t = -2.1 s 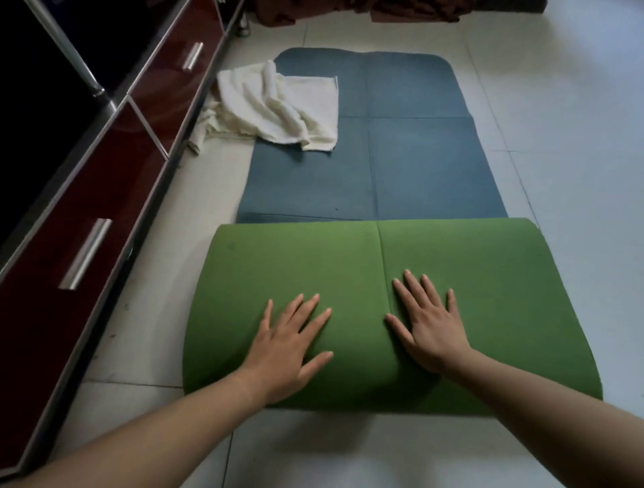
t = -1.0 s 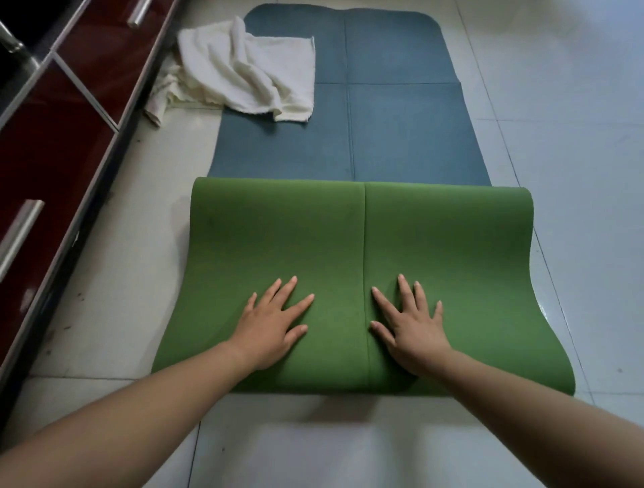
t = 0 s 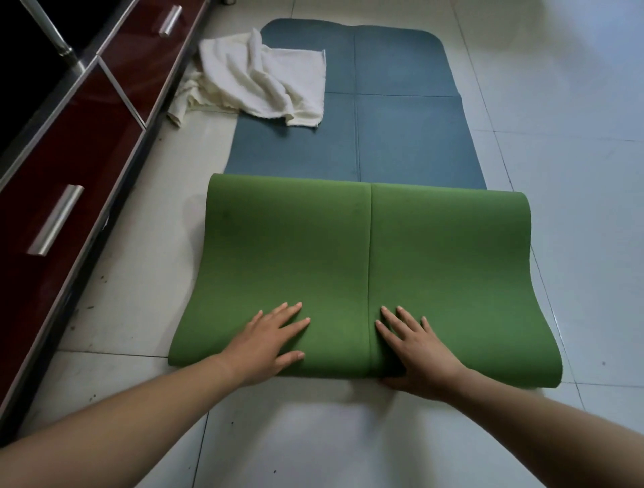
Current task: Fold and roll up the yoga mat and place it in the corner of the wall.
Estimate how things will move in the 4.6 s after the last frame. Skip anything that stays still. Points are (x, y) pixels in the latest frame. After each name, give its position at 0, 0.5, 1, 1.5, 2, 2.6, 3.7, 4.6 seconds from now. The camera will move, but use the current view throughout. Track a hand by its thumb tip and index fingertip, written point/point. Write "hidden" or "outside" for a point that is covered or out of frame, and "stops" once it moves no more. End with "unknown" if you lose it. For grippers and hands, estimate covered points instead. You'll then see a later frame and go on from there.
green and blue yoga mat: (366, 221) (366, 219) (385, 188) (439, 125) (373, 107) (373, 78) (364, 107) (347, 99)
left hand: (306, 351)/(310, 313) (296, 358)/(317, 316) (300, 257)/(309, 238) (308, 124)/(319, 112) (300, 64)/(316, 38) (301, 45)/(303, 18) (329, 76)/(327, 74) (258, 71)/(243, 55)
right hand: (380, 377)/(374, 316) (384, 358)/(377, 310) (415, 282)/(396, 246) (440, 144)/(434, 110) (408, 57)/(412, 44) (384, 31)/(384, 24) (350, 73)/(363, 74) (308, 74)/(321, 64)

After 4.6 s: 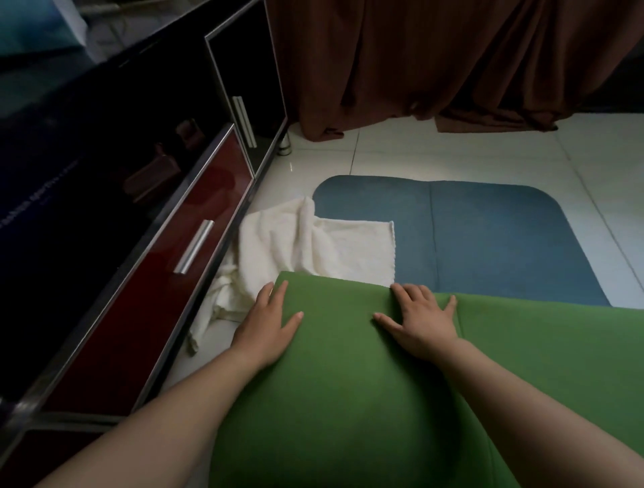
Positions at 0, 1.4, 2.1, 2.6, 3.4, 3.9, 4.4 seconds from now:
green and blue yoga mat: (433, 342) (452, 346) stops
white towel: (292, 252) (331, 235) (396, 350) (395, 328) (249, 339) (227, 391) (219, 364)
left hand: (301, 309)/(283, 276) (327, 189)/(329, 169) (380, 314)/(381, 277) (397, 337)/(367, 273) (190, 349)/(184, 298) (193, 381)/(186, 320) (309, 382)/(309, 354)
right hand: (373, 310)/(392, 279) (437, 292)/(449, 252) (415, 331)/(420, 324) (438, 324)/(447, 297) (358, 321)/(367, 280) (327, 347)/(337, 302) (377, 378)/(387, 328)

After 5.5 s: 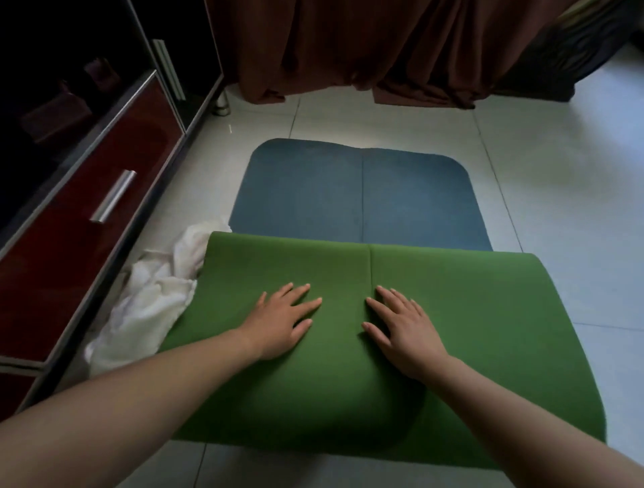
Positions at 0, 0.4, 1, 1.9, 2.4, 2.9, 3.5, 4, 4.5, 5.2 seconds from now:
green and blue yoga mat: (374, 307) (375, 311) (373, 310) (371, 305) (375, 298) (398, 237) (424, 192) (368, 168) stops
left hand: (312, 319)/(322, 295) (317, 334)/(325, 303) (326, 362)/(339, 327) (320, 430)/(343, 362) (326, 391)/(346, 324) (338, 279)/(352, 208) (357, 186)/(368, 155) (344, 143)/(352, 121) (340, 149)/(336, 125) (362, 134)/(355, 127)
right hand: (366, 324)/(365, 293) (362, 338)/(363, 298) (357, 416)/(369, 373) (362, 442)/(367, 368) (380, 411)/(375, 340) (396, 261)/(388, 204) (420, 196)/(418, 151) (391, 148)/(389, 119) (381, 147)/(376, 131) (391, 136)/(390, 124)

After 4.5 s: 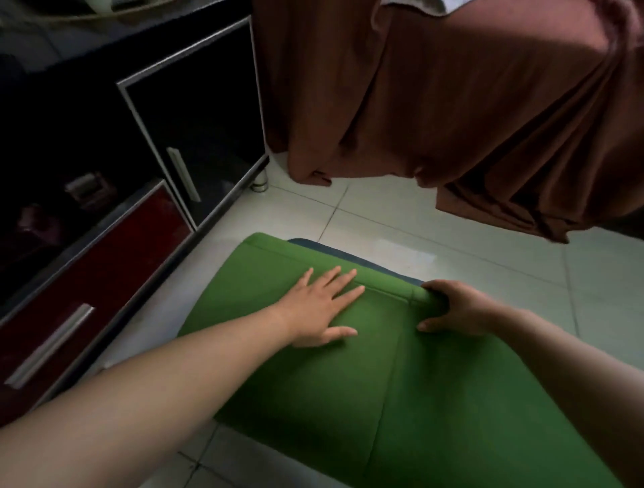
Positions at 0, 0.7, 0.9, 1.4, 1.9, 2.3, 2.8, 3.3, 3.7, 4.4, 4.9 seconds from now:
green and blue yoga mat: (387, 367) (390, 354) (390, 349) (395, 337) (384, 333) (381, 330) (440, 280) outside hidden hidden hidden
left hand: (357, 328)/(364, 282) (401, 285)/(396, 263) (400, 297)/(392, 274) (371, 269)/(374, 250) (250, 274)/(236, 249) (243, 274)/(229, 269) (334, 137)/(321, 131) outside unknown
right hand: (417, 330)/(419, 290) (437, 308)/(443, 278) (433, 313)/(440, 285) (404, 274)/(413, 258) (331, 269)/(343, 244) (336, 265)/(348, 242) (414, 167)/(420, 141) outside unknown

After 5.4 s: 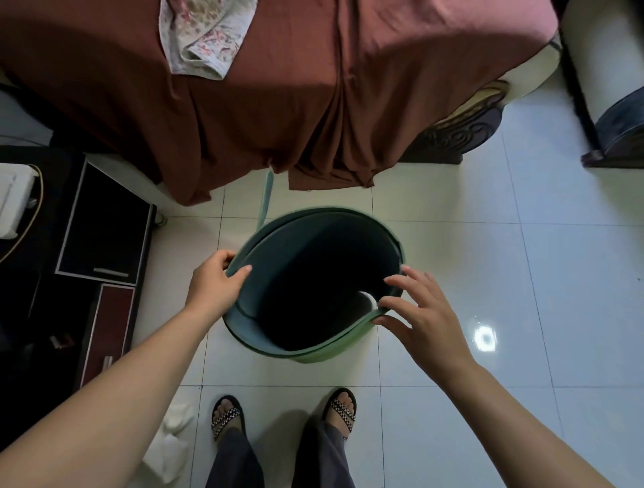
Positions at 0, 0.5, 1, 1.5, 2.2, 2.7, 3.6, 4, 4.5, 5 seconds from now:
green and blue yoga mat: (314, 284) (207, 393) hidden hidden hidden hidden hidden hidden hidden hidden
left hand: (251, 265)/(243, 261) (51, 377)/(54, 329) unknown
right hand: (375, 313)/(384, 307) (372, 484)/(375, 430) unknown

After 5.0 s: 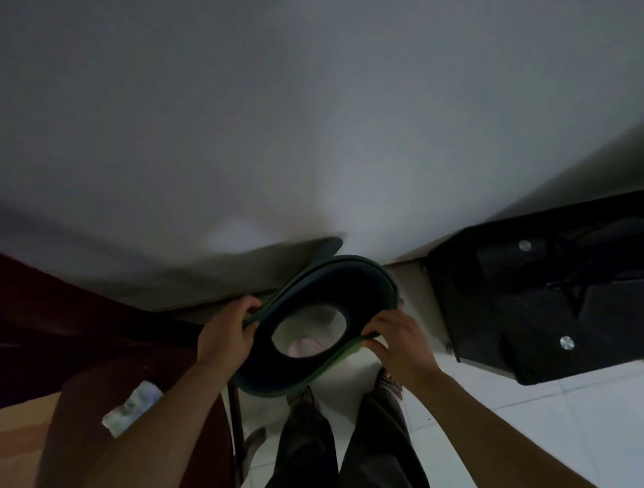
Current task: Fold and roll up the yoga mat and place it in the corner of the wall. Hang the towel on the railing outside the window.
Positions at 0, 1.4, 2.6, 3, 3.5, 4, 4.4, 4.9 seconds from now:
green and blue yoga mat: (314, 324) (262, 400) hidden hidden hidden hidden hidden hidden
left hand: (258, 318)/(260, 302) (330, 358)/(334, 304) unknown
right hand: (365, 347)/(365, 340) (388, 415)/(397, 375) unknown

